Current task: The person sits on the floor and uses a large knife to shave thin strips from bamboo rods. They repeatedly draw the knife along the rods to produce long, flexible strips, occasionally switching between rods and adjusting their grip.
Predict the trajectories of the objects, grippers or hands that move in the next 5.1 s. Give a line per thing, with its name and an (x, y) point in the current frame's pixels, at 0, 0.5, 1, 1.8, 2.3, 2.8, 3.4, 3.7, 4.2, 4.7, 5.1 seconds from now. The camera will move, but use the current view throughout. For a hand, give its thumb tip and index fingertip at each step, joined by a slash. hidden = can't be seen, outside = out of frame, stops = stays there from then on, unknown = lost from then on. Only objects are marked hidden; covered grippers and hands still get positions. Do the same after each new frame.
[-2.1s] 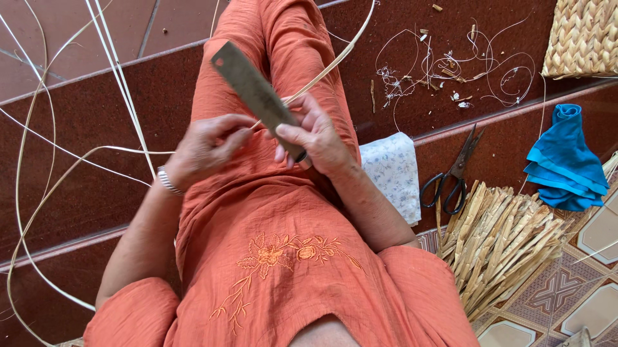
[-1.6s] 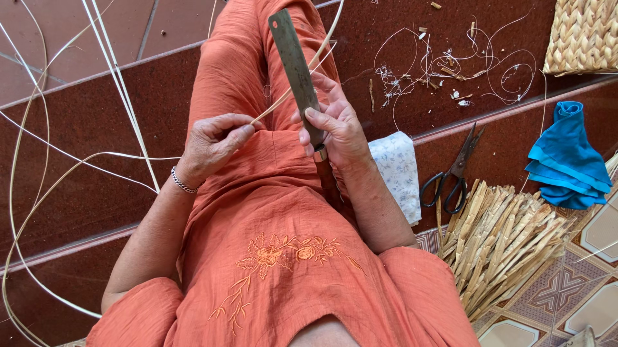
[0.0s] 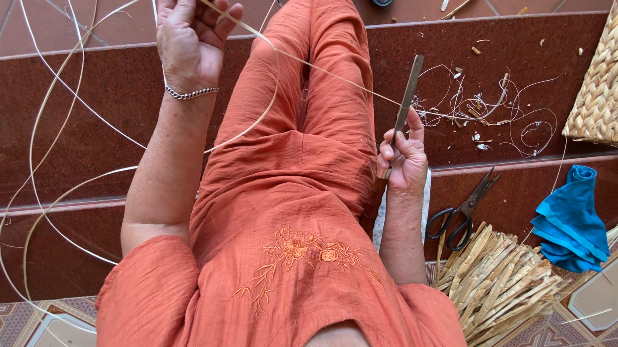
large knife with wooden handle: (398, 130) (388, 138) (418, 138) (298, 124) (351, 113) (447, 119) (327, 129) (319, 134) (375, 118) (440, 118) (327, 129)
long thin bamboo strip: (275, 50) (268, 29) (271, 64) (276, 128) (277, 131) (247, 118) (300, 129) (298, 135) (276, 138) (252, 111) (304, 126)
right hand: (402, 135)/(411, 111) (394, 129)/(402, 110) (429, 123)/(422, 108) (313, 144)/(316, 115) (356, 133)/(365, 115) (444, 115)/(449, 109) (332, 142)/(334, 119) (331, 146)/(334, 125) (377, 128)/(384, 113) (433, 120)/(437, 104) (332, 139)/(334, 119)

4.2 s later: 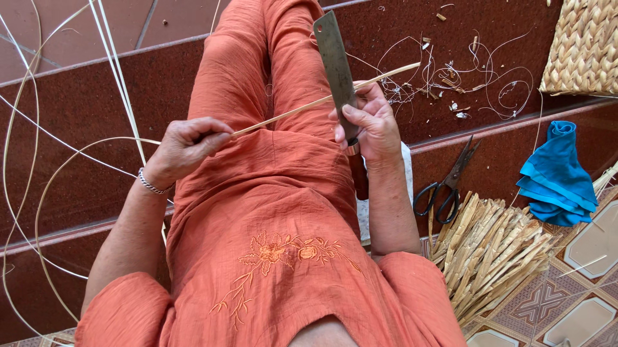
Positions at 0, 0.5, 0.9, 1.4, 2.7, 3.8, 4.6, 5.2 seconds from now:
large knife with wooden handle: (343, 96) (407, 87) (295, 114) (295, 120) (399, 91) (389, 84) (277, 140) (284, 132)
long thin bamboo strip: (246, 131) (219, 107) (272, 115) (276, 130) (222, 130) (276, 144) (267, 145) (271, 150)
left hand: (229, 139)/(234, 135) (217, 111)/(216, 107) (279, 116)/(277, 110) (270, 133)/(272, 134) (207, 143)/(209, 141) (261, 158)/(266, 163) (264, 148)/(270, 144) (262, 163)/(264, 157)
right hand: (346, 106)/(351, 89) (400, 90)/(403, 73) (302, 124)/(302, 103) (304, 125)/(298, 114) (401, 85)/(390, 69) (393, 63)/(388, 50) (289, 147)/(284, 135) (297, 140)/(292, 132)

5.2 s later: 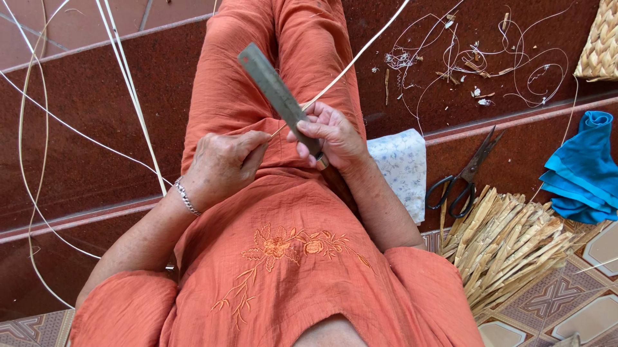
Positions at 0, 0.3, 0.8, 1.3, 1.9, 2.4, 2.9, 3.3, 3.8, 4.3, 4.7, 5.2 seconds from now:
large knife with wooden handle: (290, 114) (299, 105) (311, 97) (332, 81) (367, 65) (411, 58) (390, 65) (344, 61) (405, 58) (287, 119) (286, 123) (302, 112)
long thin bamboo strip: (275, 133) (271, 136) (266, 140) (252, 136) (247, 129) (256, 115) (237, 79) (281, 92) (284, 118) (274, 122) (275, 131) (282, 137)
left hand: (266, 147)/(268, 140) (250, 156)/(253, 148) (230, 171)/(233, 161) (187, 183)/(191, 169) (127, 196)/(136, 182) (87, 184)/(101, 177) (230, 90)/(234, 93) (270, 103)/(272, 94) (257, 142)/(258, 139) (275, 126)/(284, 124) (279, 135)/(286, 130) (272, 152)/(273, 147)
right hand: (303, 123)/(298, 114) (310, 117)/(306, 109) (326, 107)/(323, 96) (340, 91)/(337, 80) (374, 69)/(376, 60) (420, 41)/(421, 36) (397, 54)/(385, 34) (350, 62)/(347, 49) (411, 30)/(401, 20) (306, 127)/(299, 113) (304, 134)/(299, 119) (318, 121)/(315, 110)

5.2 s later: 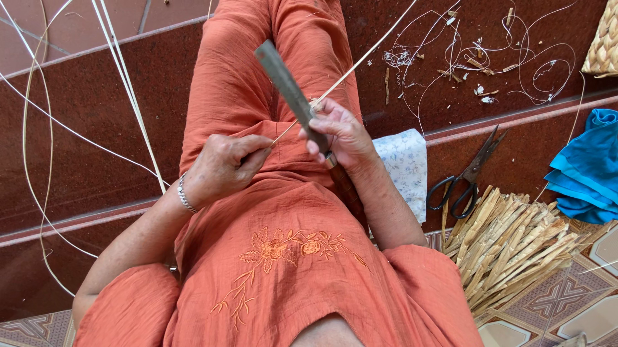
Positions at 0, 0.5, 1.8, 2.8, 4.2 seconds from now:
large knife with wooden handle: (299, 111) (319, 100) (396, 72) (321, 97) (315, 116)
long thin bamboo strip: (280, 137) (275, 143) (273, 109) (285, 136) (283, 156)
left hand: (269, 151)/(270, 146) (245, 175)/(248, 164) (215, 156)/(221, 150) (266, 148)/(275, 156) (256, 181)/(255, 178)
right hand: (316, 120)/(313, 109) (333, 106)/(332, 96) (399, 65)/(392, 53) (334, 108)/(327, 83) (331, 126)/(327, 119)

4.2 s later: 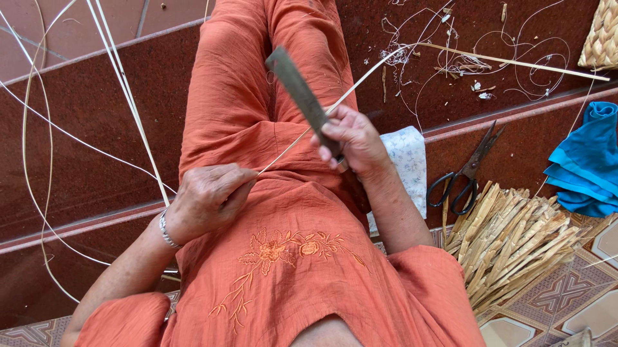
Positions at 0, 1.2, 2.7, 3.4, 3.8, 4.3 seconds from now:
large knife with wooden handle: (312, 116) (291, 125) (283, 113) (296, 112) (310, 106) (337, 88)
long thin bamboo strip: (280, 156) (280, 149) (276, 137) (275, 146) (273, 148) (272, 143)
left hand: (253, 182)/(252, 178) (264, 169)/(268, 159) (268, 152)/(270, 140) (256, 172)/(256, 162) (238, 184)/(240, 174) (213, 189)/(213, 179)
right hand: (328, 125)/(324, 118) (311, 137)/(308, 128) (304, 125)/(302, 112) (311, 125)/(311, 115) (325, 114)/(326, 103) (348, 95)/(353, 85)

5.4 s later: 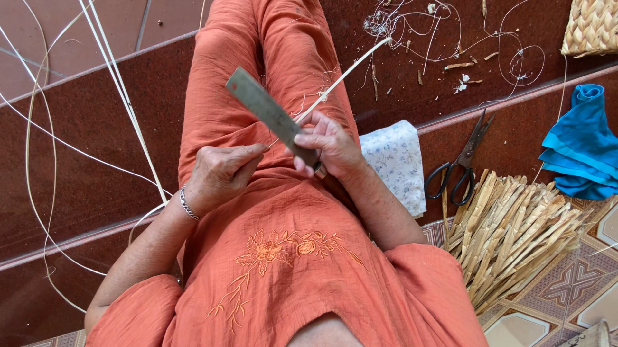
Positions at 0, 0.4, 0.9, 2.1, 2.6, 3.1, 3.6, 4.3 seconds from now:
large knife with wooden handle: (280, 126) (312, 104) (337, 84) (268, 145) (293, 126) (308, 109) (417, 85) (280, 126)
long thin bamboo strip: (272, 144) (271, 145) (266, 133) (253, 117) (261, 112) (266, 113) (270, 116) (276, 138)
left hand: (259, 158)/(263, 148) (236, 177)/(241, 165) (217, 174)/(216, 158) (247, 111)/(257, 112) (254, 114)/(264, 103) (257, 116)/(268, 105) (261, 123)/(272, 121) (272, 144)/(273, 139)
right hand: (301, 133)/(299, 124) (325, 111)/(325, 102) (345, 91)/(348, 84) (292, 148)/(273, 129) (312, 130)/(292, 99) (320, 119)/(309, 89) (417, 80)/(419, 54) (297, 134)/(293, 123)

